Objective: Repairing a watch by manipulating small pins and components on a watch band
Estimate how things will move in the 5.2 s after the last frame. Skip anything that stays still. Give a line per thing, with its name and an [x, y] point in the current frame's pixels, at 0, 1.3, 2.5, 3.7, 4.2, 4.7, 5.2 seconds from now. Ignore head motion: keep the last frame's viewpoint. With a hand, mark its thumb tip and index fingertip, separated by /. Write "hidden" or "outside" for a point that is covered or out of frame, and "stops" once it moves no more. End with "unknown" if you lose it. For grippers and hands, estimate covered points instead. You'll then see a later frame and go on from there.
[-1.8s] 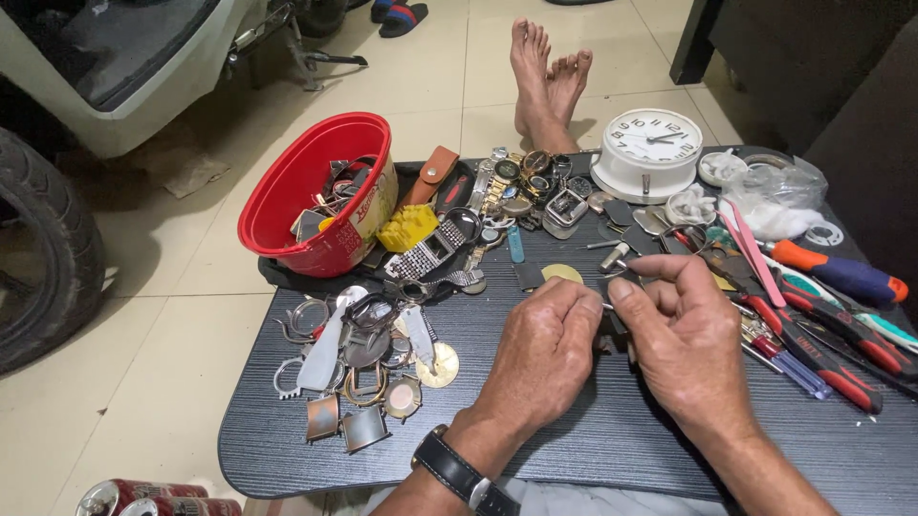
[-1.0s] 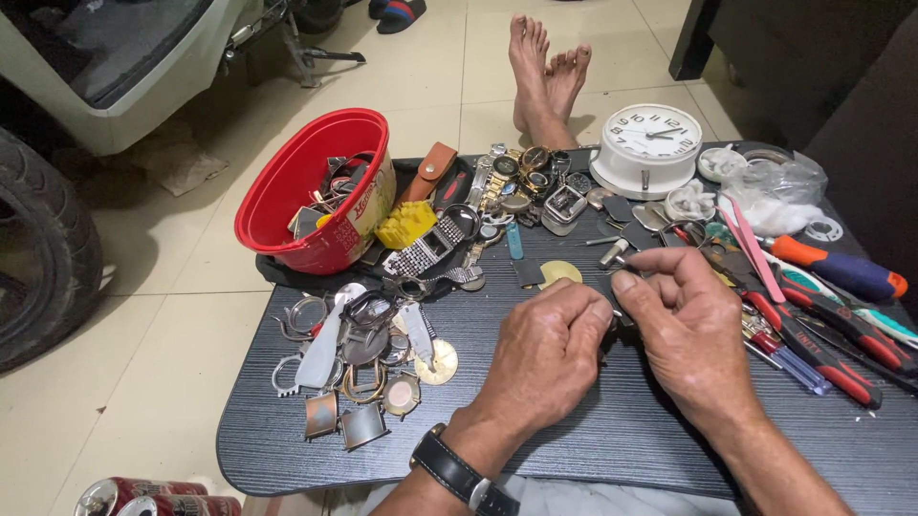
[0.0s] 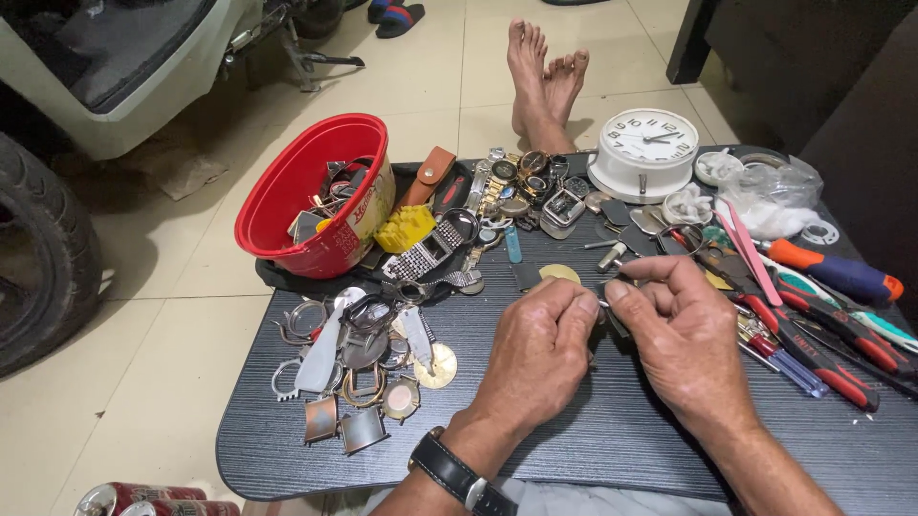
small dark piece of sandpaper: [614, 315] [611, 317] [617, 319] [626, 305] [626, 294] stops
left hand: [586, 303]/[588, 320] [587, 310]/[594, 330] [596, 307]/[599, 330] [606, 313]/[604, 327] [598, 313]/[604, 326] [597, 316]/[599, 325] [602, 321]/[602, 330]
right hand: [616, 295]/[621, 278] [616, 294]/[619, 278] [622, 282]/[631, 268] [637, 283]/[648, 268] [630, 283]/[645, 265] [621, 290]/[632, 274] [623, 286]/[637, 273]

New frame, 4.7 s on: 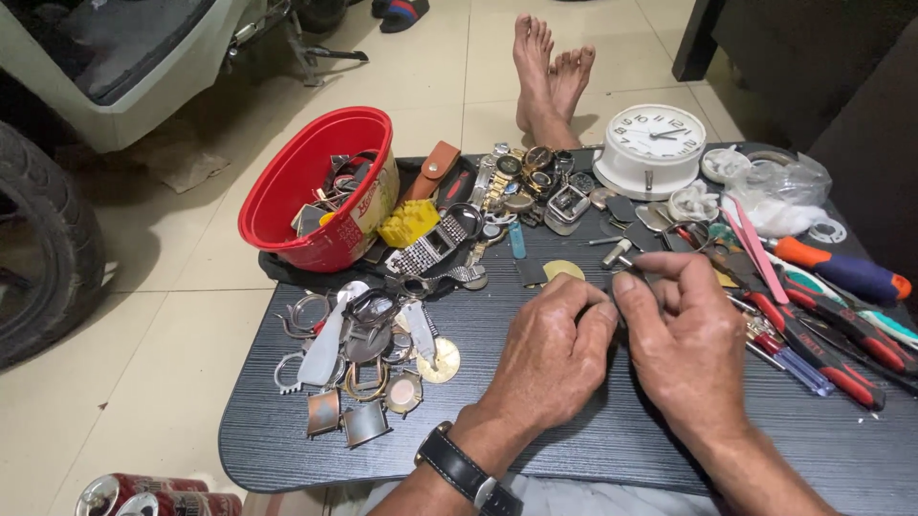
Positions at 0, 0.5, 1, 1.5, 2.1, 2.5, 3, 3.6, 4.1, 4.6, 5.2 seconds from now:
silver metal watch case ring: [617, 305] [616, 304] [613, 293] [616, 304] [607, 294] [600, 302] [619, 317] [607, 295] stops
left hand: [602, 313]/[604, 322] [608, 318]/[608, 327] [613, 314]/[616, 319] [614, 321]/[618, 325] [593, 296]/[583, 265] [587, 293]/[588, 284] [601, 306]/[611, 303] [588, 289]/[597, 280] [592, 286]/[600, 274] [580, 283]/[574, 256] [583, 286]/[590, 276]
right hand: [626, 287]/[638, 271] [629, 283]/[643, 270] [641, 274]/[653, 261] [629, 283]/[635, 262] [634, 284]/[651, 255] [624, 300]/[632, 265] [629, 280]/[635, 264] [634, 281]/[637, 258] [624, 272]/[625, 255] [608, 278]/[607, 251] [615, 272]/[620, 247]

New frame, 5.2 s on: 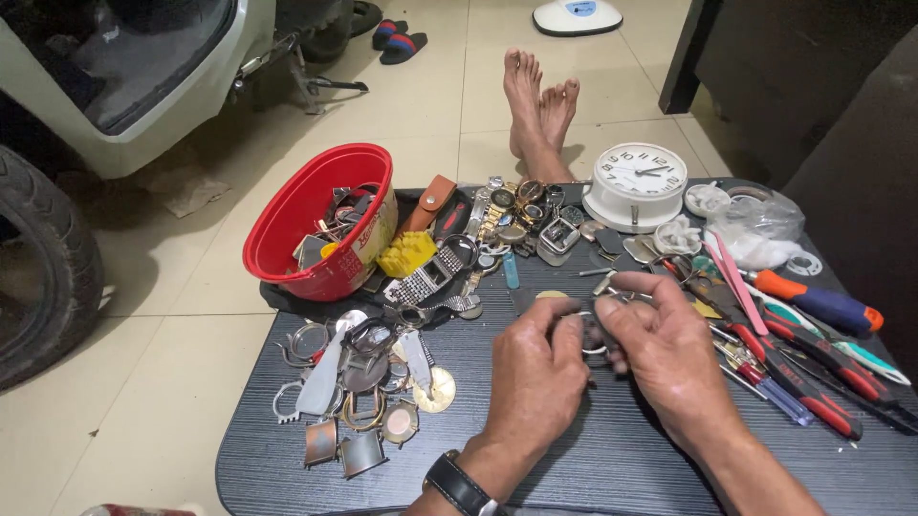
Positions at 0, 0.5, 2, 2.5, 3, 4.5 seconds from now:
silver metal watch case ring: [591, 333] [580, 323] [591, 333] [611, 348] [588, 333] [603, 354]
small dark piece of sandpaper: [605, 327] [599, 343] [608, 340] [619, 324] [604, 347] [608, 344]
left hand: [573, 324]/[580, 313] [570, 323]/[570, 314] [580, 329]/[580, 319] [593, 335]/[587, 359] [574, 328]/[565, 305] [583, 330]/[575, 302]
right hand: [604, 310]/[608, 284] [595, 332]/[609, 287] [611, 320]/[625, 293] [623, 307]/[637, 288] [606, 327]/[626, 292] [606, 322]/[611, 292]

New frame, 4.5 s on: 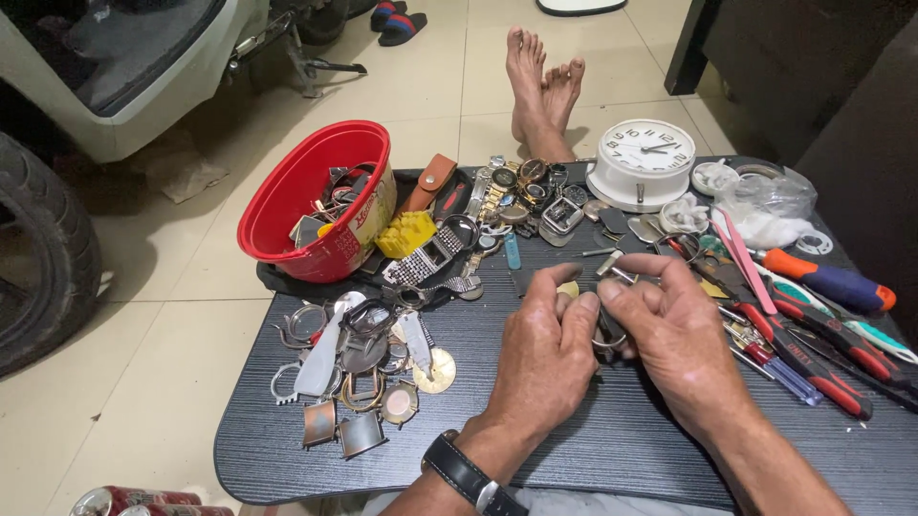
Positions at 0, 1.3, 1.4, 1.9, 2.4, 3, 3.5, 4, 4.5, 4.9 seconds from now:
silver metal watch case ring: [607, 327] [602, 317] [588, 307] [591, 305] [597, 309] [594, 308] [583, 298] [596, 307] [587, 306] [583, 302]
small dark piece of sandpaper: [611, 318] [616, 311] [610, 323] [614, 308] [618, 298] [613, 301] [601, 325] [616, 310] [606, 320] [605, 319]
left hand: [587, 302]/[578, 275] [584, 305]/[583, 310] [573, 298]/[573, 303] [579, 298]/[583, 300] [585, 307]/[584, 298] [588, 302]/[593, 306] [569, 293]/[571, 284] [583, 306]/[601, 298] [572, 305]/[578, 302] [566, 300]/[575, 290]
right hand: [609, 295]/[616, 266] [620, 287]/[620, 270] [609, 306]/[608, 273] [615, 287]/[620, 268] [618, 283]/[625, 265] [615, 285]/[623, 267] [598, 311]/[613, 277] [620, 288]/[630, 271] [604, 303]/[620, 270] [607, 295]/[619, 273]

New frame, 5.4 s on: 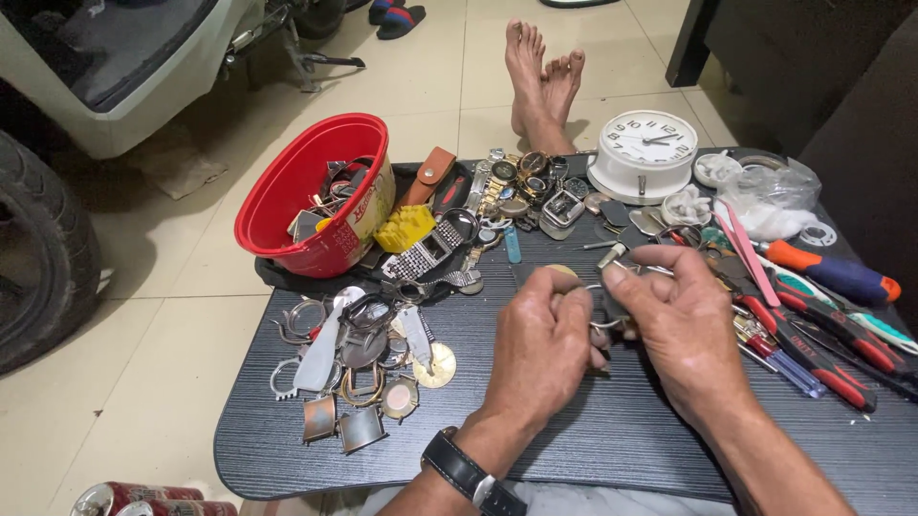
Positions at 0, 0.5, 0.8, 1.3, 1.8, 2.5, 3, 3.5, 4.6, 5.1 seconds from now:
silver metal watch case ring: [602, 305] [592, 295] [591, 297] [589, 295] [599, 297] [584, 293] [588, 297] [596, 298] [585, 296] [589, 296]
left hand: [587, 297]/[592, 297] [580, 294]/[576, 267] [579, 292]/[580, 288] [578, 291]/[576, 288] [589, 303]/[580, 274] [568, 294]/[570, 280] [563, 287]/[577, 278] [584, 293]/[577, 281] [575, 289]/[575, 292] [567, 288]/[579, 283]

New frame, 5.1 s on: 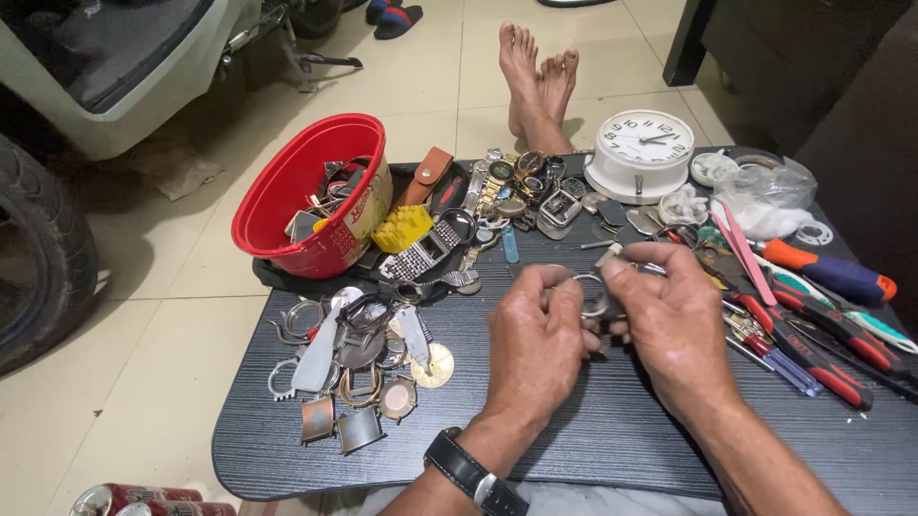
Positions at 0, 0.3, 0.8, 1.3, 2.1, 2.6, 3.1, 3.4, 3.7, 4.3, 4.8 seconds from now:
small dark piece of sandpaper: [612, 294] [612, 293] [618, 292] [598, 317] [599, 316] [611, 297] [596, 319] [615, 305] [615, 290] stops
left hand: [566, 287]/[578, 283] [578, 291]/[581, 274] [581, 298]/[584, 302] [563, 287]/[560, 269] [562, 290]/[568, 272] [575, 294]/[580, 282] [567, 287]/[572, 286] [579, 290]/[582, 287] [583, 293]/[585, 289] [581, 295]/[589, 282] [583, 296]/[591, 301]
right hand: [612, 265]/[627, 250] [612, 266]/[626, 252] [618, 275]/[626, 260] [596, 294]/[613, 261] [597, 294]/[614, 263] [612, 276]/[623, 256] [591, 298]/[612, 264] [612, 286]/[626, 257] [618, 275]/[627, 257] stops

